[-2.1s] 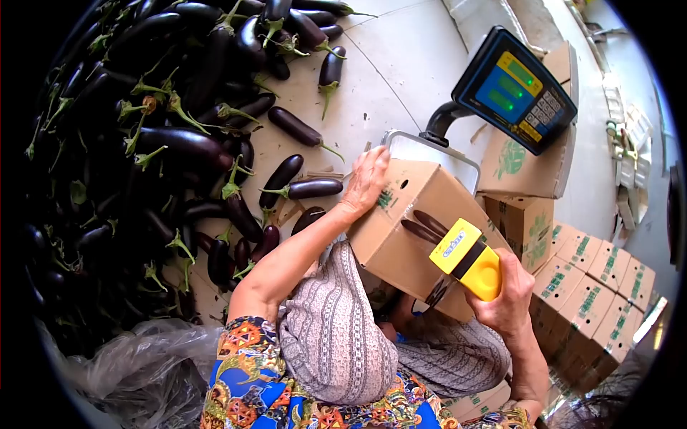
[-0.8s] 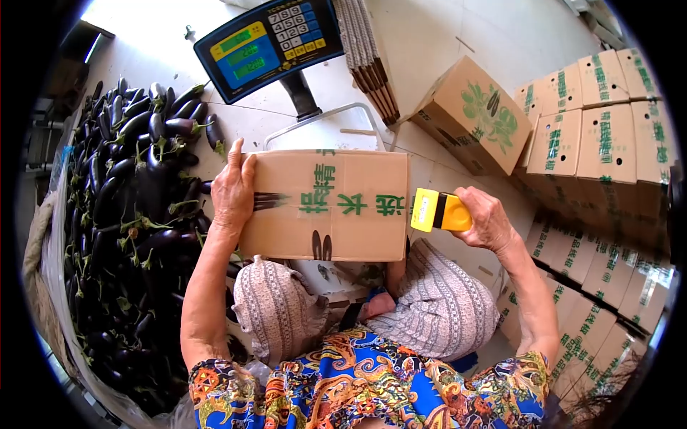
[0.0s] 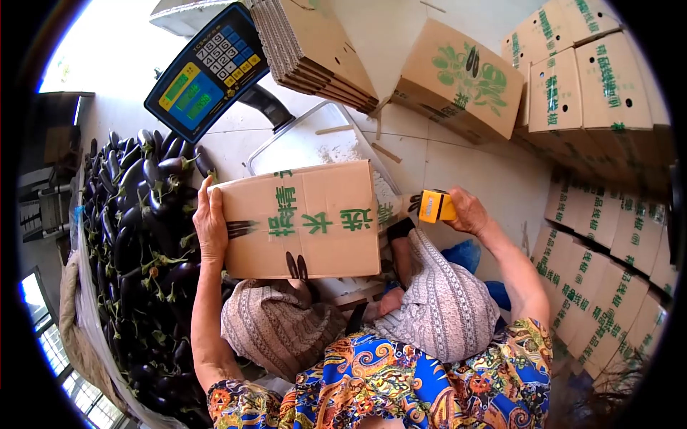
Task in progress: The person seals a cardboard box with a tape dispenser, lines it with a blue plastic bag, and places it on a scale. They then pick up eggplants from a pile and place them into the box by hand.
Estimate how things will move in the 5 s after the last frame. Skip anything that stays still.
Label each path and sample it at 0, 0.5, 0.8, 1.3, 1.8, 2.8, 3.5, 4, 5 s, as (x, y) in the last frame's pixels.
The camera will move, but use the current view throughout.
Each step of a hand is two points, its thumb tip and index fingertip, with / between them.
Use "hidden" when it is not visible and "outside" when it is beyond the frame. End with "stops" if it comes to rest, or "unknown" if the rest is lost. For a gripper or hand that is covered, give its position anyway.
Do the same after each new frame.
cardboard box with green print: (301, 221) (301, 226) (286, 235) (289, 249) (305, 235) (361, 212) (511, 43) (511, 49) (513, 62)
yellow tape dispenser: (435, 207) (484, 214) stops
left hand: (215, 189)/(209, 175) (214, 187)/(211, 176) (206, 189)/(224, 173) (286, 189)/(272, 153) (364, 194)/(354, 149) (279, 171)/(303, 157) (396, 21)/(401, 37) (415, 45)/(402, 48) (417, 69)/(405, 39)
right hand: (442, 213)/(447, 195) (390, 191)/(390, 191) (434, 215)/(438, 178) (332, 202)/(324, 160) (387, 161)/(399, 131) (422, 207)/(411, 206) (545, 108)/(532, 108) (521, 122)/(536, 118) (552, 98)/(535, 85)

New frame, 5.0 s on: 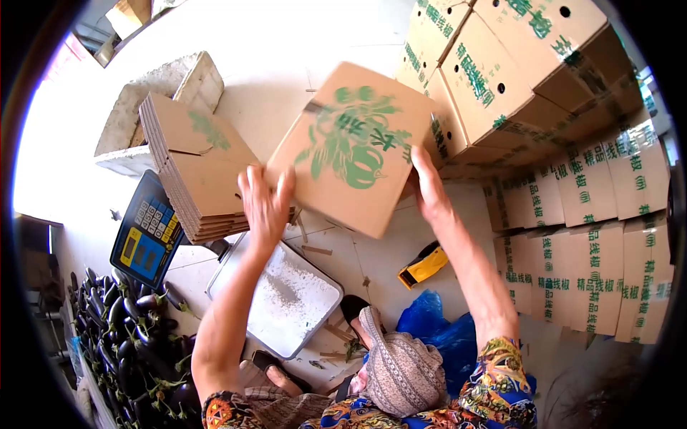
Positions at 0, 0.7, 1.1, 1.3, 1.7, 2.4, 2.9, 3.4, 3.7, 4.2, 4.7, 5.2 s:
cardboard box with green print: (352, 148) (352, 158) (366, 142) (364, 136) (361, 131) (355, 125) (351, 133) stops
cardboard box with green print: (206, 156) (206, 156) (206, 156) (206, 156) (206, 156) (206, 156) (206, 156) (218, 143) (201, 149) (165, 416) (226, 393) (241, 390)
left hand: (293, 185)/(271, 166) (269, 153)/(253, 142) (308, 174)/(296, 162) (311, 173)/(299, 165) (317, 177)/(308, 164) (314, 190)/(297, 174) (219, 214)/(204, 197) (282, 278)/(274, 249) (288, 371)/(284, 348) (189, 345)/(187, 344) (136, 357)/(121, 329) (146, 378)/(122, 331)
right hand: (419, 144)/(408, 135) (348, 249)/(415, 189) (404, 194)/(423, 151) (405, 186)/(411, 152) (408, 180)/(411, 157) (403, 182)/(405, 176) (290, 224)/(297, 221) (248, 167)/(259, 162) (294, 219)/(305, 212) outside outside/(298, 421) (284, 415)/(284, 392)

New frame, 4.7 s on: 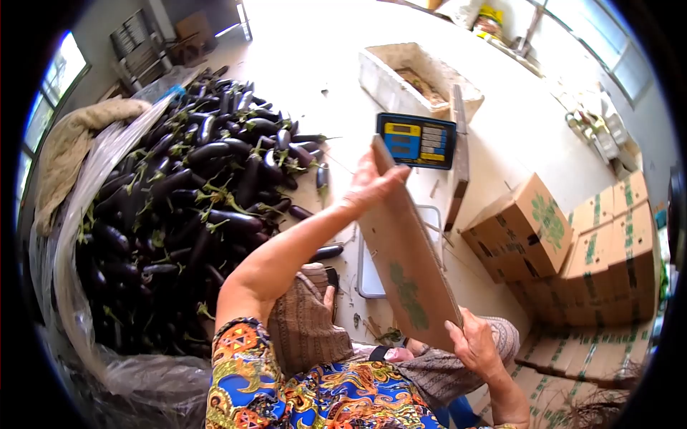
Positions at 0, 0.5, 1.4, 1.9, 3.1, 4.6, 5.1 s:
cardboard box with green print: (410, 252) (410, 262) (446, 260) (439, 258) (433, 256) (420, 262) (418, 265)
left hand: (408, 168)/(372, 143) (390, 180)/(376, 145) (429, 205)/(444, 184) (424, 230)/(427, 223) (390, 201)/(398, 200) (423, 199)/(420, 199) (425, 199)/(420, 199)
right hand: (446, 327)/(453, 303) (447, 294)/(442, 287) (484, 272)/(476, 254) (437, 261)/(435, 232) (442, 289)/(462, 249) (488, 329)/(499, 315) (474, 338)/(482, 330)

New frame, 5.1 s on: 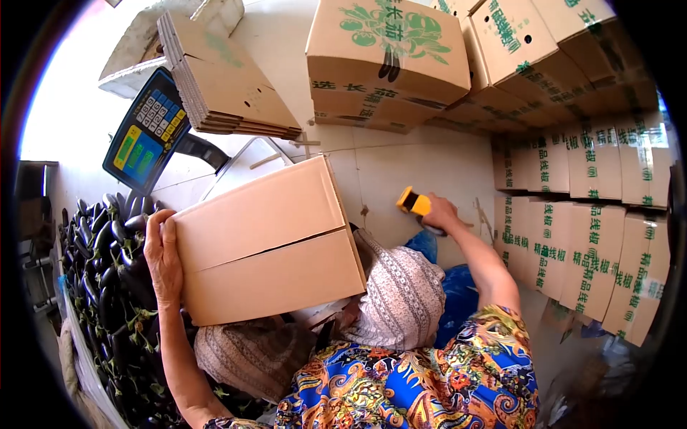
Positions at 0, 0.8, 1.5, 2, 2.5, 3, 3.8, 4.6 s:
yellow tape dispenser: (419, 206) (210, 251) (221, 259) (235, 250) (245, 240) (247, 242) (178, 278) (187, 267)
left hand: (169, 220)/(173, 216) (164, 229)/(166, 219) (163, 276)/(185, 273) (183, 272)/(199, 268) (227, 290)/(189, 246) (184, 269)/(183, 260) (125, 285)/(131, 292) (147, 257)/(153, 261)
right hand: (425, 219)/(429, 200) (232, 292)/(214, 231) (239, 294)/(214, 237) (251, 287)/(227, 229) (256, 283)/(236, 218) (262, 283)/(237, 222) (205, 314)/(172, 262) (204, 300)/(184, 252)

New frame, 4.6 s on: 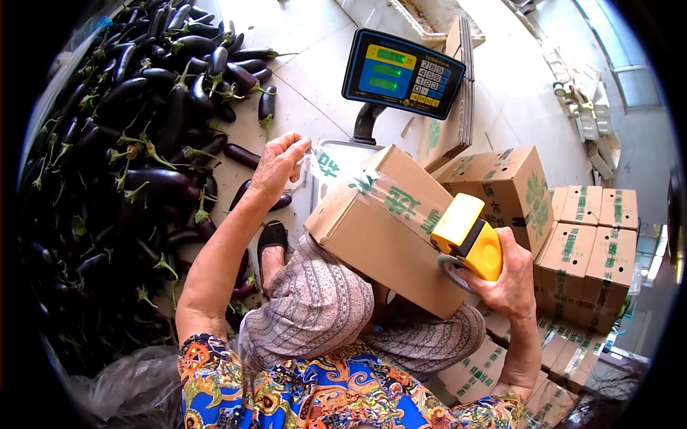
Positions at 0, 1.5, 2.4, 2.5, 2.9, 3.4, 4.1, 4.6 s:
yellow tape dispenser: (466, 239) (502, 250) (467, 244) (464, 238) (465, 236) (468, 236) stops
left hand: (308, 139)/(309, 149) (400, 169)/(392, 173) (287, 116)/(286, 130) (288, 121)/(286, 133) (311, 145)/(314, 152) (327, 168)/(325, 174) (335, 181)/(329, 177) (388, 132)/(404, 148)
right hand: (457, 269)/(486, 237) (490, 279)/(513, 250) (460, 268)/(487, 239) (456, 267)/(483, 239) stops

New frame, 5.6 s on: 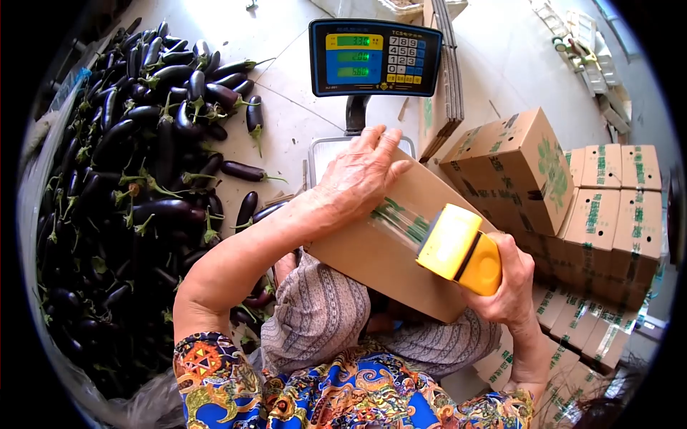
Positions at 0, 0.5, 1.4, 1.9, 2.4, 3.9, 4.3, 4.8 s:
yellow tape dispenser: (459, 251) (508, 283) (504, 293) (524, 303) (500, 294) (468, 266) stops
cardboard box with green print: (395, 234) (411, 239) (436, 248) (437, 249) (435, 249) (475, 248) (402, 230) (395, 234)
left hand: (402, 164)/(395, 130) (400, 164)/(395, 149) (465, 213)/(468, 196) (468, 221)/(471, 196) (454, 212)/(467, 191) (460, 204)/(476, 185) (450, 176)/(446, 144) (280, 132)/(283, 140)
right hand: (456, 280)/(481, 242) (503, 303)/(527, 277) (493, 309)/(511, 287) (513, 320)/(533, 297) (490, 308)/(509, 288) (501, 240)/(491, 223) (433, 227)/(434, 221) (453, 221)/(435, 209)

